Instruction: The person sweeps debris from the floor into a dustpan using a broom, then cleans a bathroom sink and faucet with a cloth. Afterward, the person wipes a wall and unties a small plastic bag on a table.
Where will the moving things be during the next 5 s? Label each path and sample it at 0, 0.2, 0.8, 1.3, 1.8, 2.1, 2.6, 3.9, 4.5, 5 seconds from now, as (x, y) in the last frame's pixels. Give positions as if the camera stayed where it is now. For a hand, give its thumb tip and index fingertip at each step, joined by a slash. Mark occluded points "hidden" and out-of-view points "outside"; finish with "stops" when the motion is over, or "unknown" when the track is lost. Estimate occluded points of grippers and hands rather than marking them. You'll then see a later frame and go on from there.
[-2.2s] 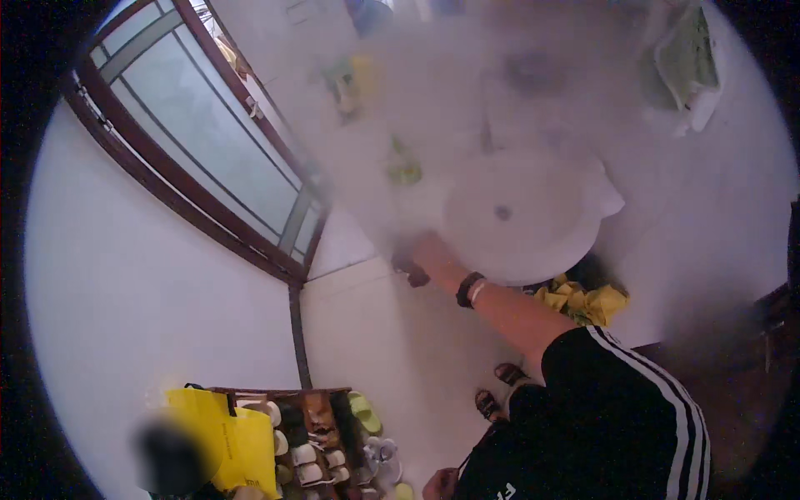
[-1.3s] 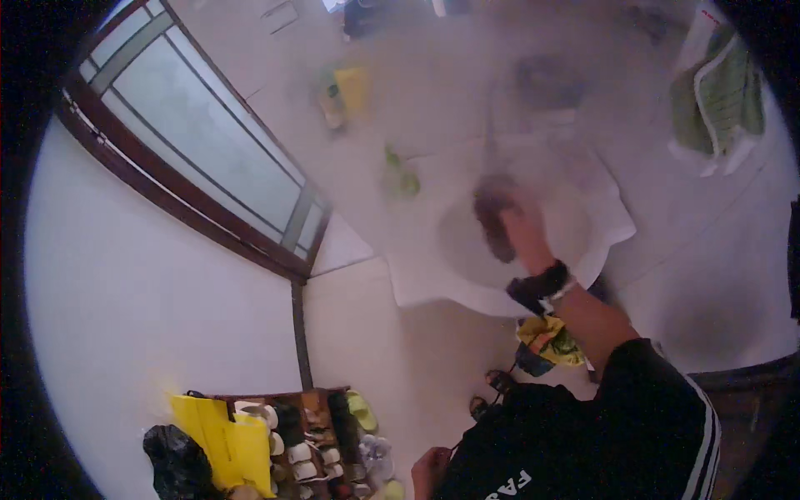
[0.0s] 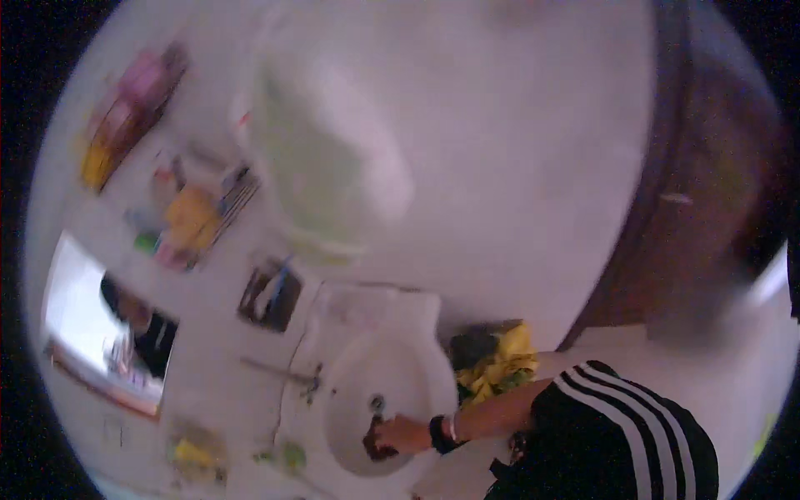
brown cleaning cloth: (376, 441) (414, 451) hidden hidden hidden hidden (460, 455) (388, 428) (305, 481) (328, 458)
left hand: outside/(417, 495) (426, 475)/(404, 458) (613, 415)/(609, 406) (695, 392)/(689, 392) (690, 403)/(684, 410) (684, 429)/(679, 432) (642, 459)/(638, 454) outside (367, 462)/(337, 446) (332, 447)/(327, 431)
right hand: (392, 448)/(378, 447) (415, 451)/(403, 444) (761, 314)/(771, 305) unknown

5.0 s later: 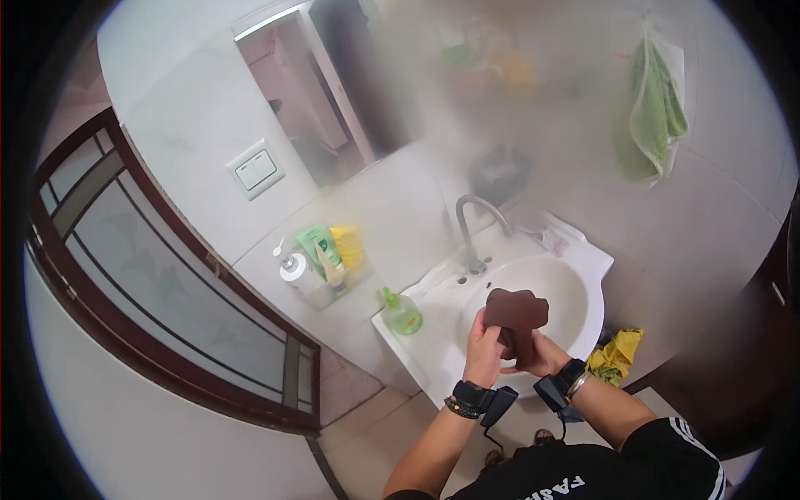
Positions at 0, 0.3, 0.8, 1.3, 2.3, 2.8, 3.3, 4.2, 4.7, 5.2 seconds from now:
brown cleaning cloth: (515, 319) (491, 353) (446, 235) (383, 205) (412, 291) (427, 286) (427, 295) (577, 277) (571, 317) (496, 317)
left hand: (498, 320)/(498, 302) (475, 347)/(468, 325) (413, 409)/(410, 398) (386, 488)/(385, 485) (408, 487)/(408, 481) (410, 489)/(410, 484) (416, 481)/(416, 477) (425, 455)/(427, 450) (430, 458)/(431, 452) (422, 479)/(423, 472)
right hand: (524, 317)/(501, 327) (499, 327)/(488, 325) (469, 213)/(462, 211) (396, 232)/(392, 206) (427, 304)/(426, 304) (439, 299)/(440, 299) (444, 321)/(441, 319) (589, 292)/(588, 277) (573, 336)/(574, 335) (505, 325)/(502, 324)

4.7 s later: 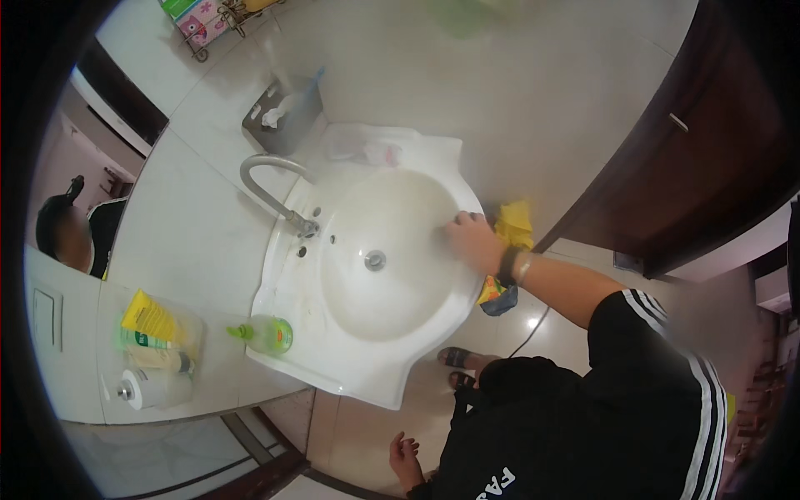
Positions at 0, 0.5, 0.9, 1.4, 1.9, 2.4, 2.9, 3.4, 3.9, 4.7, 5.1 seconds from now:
brown cleaning cloth: (448, 234) (365, 276) (405, 259) (392, 267) (398, 245) (360, 419) (364, 446) (371, 459) (432, 470) (472, 381) (496, 216)
left hand: (406, 441)/(402, 433) (417, 460)/(413, 453) (382, 452)/(377, 443) (396, 449)/(392, 440) (399, 452)/(391, 445) (395, 422)/(332, 401) (383, 455)/(338, 450) (416, 474)/(374, 486) (429, 475)/(397, 478) (477, 395)/(453, 369) (521, 333)/(499, 309)
right hand: (459, 247)/(460, 244) (378, 277)/(374, 277) (397, 245)/(397, 239) (390, 263)/(387, 261) (392, 231)/(386, 224) (361, 423)/(338, 413) (357, 432)/(354, 453) (369, 457)/(356, 458) (440, 469)/(407, 472) (484, 401)/(458, 378) (503, 246)/(485, 213)

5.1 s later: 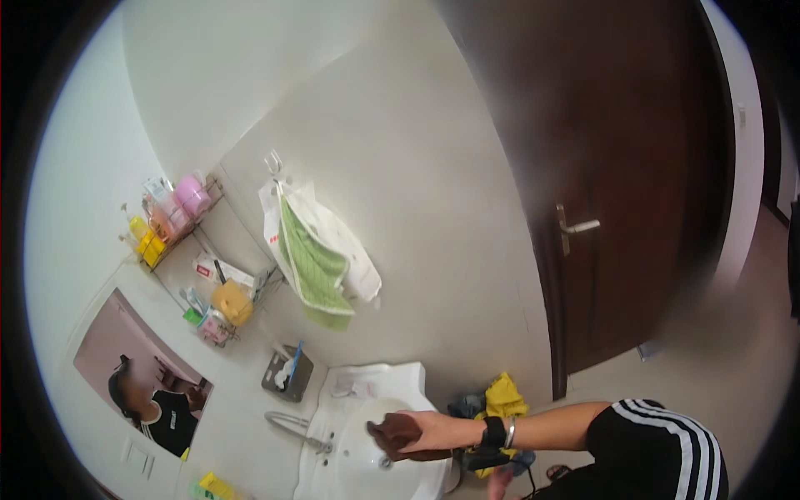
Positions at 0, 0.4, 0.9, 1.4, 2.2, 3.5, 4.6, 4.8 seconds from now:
brown cleaning cloth: (395, 434) (397, 429) (396, 326) (341, 71) (461, 312) (534, 288) (470, 377) (523, 369)
left hand: (470, 497)/(460, 483) (478, 474)/(467, 465) (470, 494)/(465, 487) outside outside outside/(489, 498) outside outside
right hand: (402, 451)/(389, 433) (412, 454)/(371, 436) (392, 343)/(376, 317) (370, 74)/(346, 52) (462, 327)/(448, 316) (539, 289)/(532, 273) (480, 378)/(485, 372) (523, 378)/(529, 362)

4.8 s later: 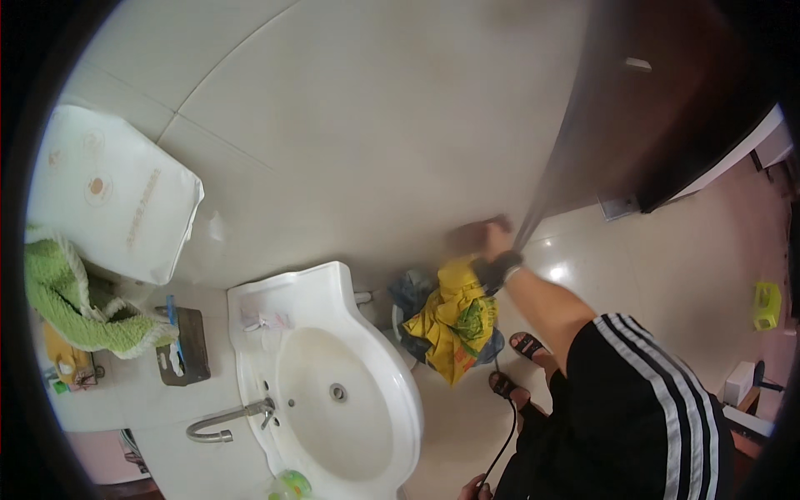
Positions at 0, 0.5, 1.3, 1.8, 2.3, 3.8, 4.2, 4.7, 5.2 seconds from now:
brown cleaning cloth: (476, 236) (490, 242) (684, 196) (643, 297) (675, 300) (706, 297) (756, 257) (787, 239) hidden
left hand: (485, 486)/(482, 478) (491, 488)/(487, 482) (502, 475)/(502, 465) (501, 428)/(502, 412) (516, 296)/(526, 281) (598, 23)/outside (718, 153)/(730, 154) (696, 173)/(693, 174) (747, 160)/(745, 157)
right hand: (476, 249)/(483, 227) (473, 255)/(482, 237) (715, 200)/(706, 173) (652, 289)/(645, 282) (688, 303)/(687, 296) (714, 297)/(714, 294) (759, 257)/(759, 258) (787, 238)/(789, 240) unknown

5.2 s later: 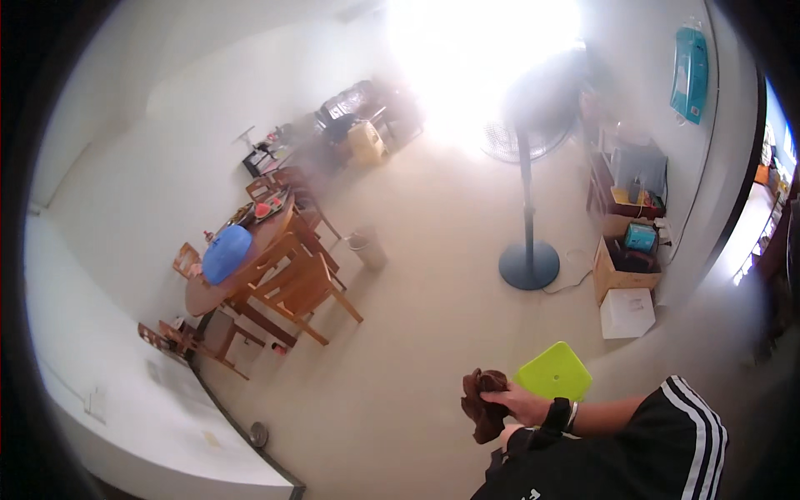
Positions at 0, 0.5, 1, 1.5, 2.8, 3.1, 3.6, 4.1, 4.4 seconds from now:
brown cleaning cloth: (484, 404) (423, 280) (403, 201) (409, 156) (392, 120) (387, 110) (390, 102) (386, 97) (384, 97)
left hand: outside (379, 418)/(378, 419) (344, 313)/(344, 315) (361, 232)/(363, 232) (351, 181)/(351, 185) (358, 168)/(358, 171) (363, 145)/(363, 147) (350, 147)/(351, 149) (350, 128)/(349, 128)
right hand: (488, 404)/(478, 389) (423, 275)/(420, 273) (404, 197)/(406, 195) (409, 154)/(410, 153) (392, 119)/(395, 119) (389, 107)/(389, 109) (391, 99)/(391, 101) (386, 95)/(387, 97) (384, 96)/(385, 97)

